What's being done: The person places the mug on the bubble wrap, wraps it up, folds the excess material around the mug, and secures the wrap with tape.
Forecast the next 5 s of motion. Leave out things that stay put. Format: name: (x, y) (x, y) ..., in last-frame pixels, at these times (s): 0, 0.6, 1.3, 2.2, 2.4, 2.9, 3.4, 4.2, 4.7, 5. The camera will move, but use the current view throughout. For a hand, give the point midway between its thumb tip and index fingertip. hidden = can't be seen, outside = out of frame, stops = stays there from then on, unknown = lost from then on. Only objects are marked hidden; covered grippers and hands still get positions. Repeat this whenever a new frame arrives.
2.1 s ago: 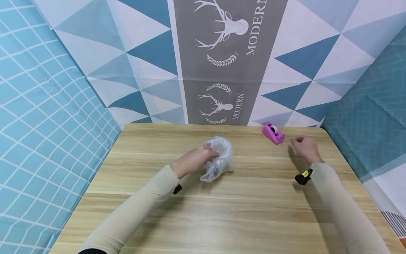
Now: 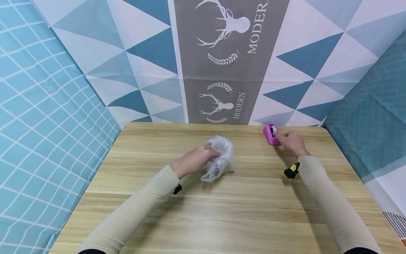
strip of clear tape: hidden hidden hidden (275, 141) (275, 142) (256, 145) (238, 151) (215, 160) (211, 163) (211, 163)
right hand: (276, 138) (276, 135) (279, 137) (275, 147) (275, 147) (256, 147) (236, 154) (214, 166) (213, 173) (211, 171)

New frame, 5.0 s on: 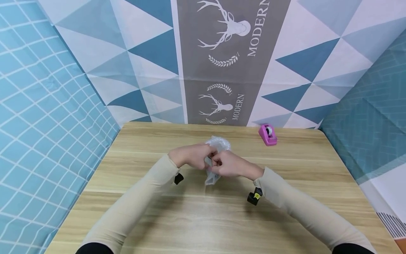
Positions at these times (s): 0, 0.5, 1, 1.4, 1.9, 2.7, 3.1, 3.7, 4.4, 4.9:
strip of clear tape: (211, 162) (221, 162) hidden hidden hidden hidden hidden hidden hidden hidden
left hand: (207, 165) (209, 162) (212, 159) (211, 165) (212, 161) (211, 158) (213, 157) (213, 158) (214, 159) (217, 170)
right hand: (211, 171) (222, 169) (234, 165) (234, 158) (231, 157) (227, 146) (228, 147) (226, 147) (230, 149) (226, 147)

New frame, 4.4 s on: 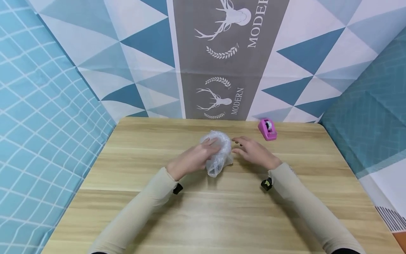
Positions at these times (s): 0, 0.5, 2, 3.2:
bubble-wrapped mug: (217, 151) (216, 151) (216, 156) (198, 140)
left hand: (212, 156) (216, 168) (194, 157) (177, 141)
right hand: (229, 145) (225, 144) (230, 161) (206, 147)

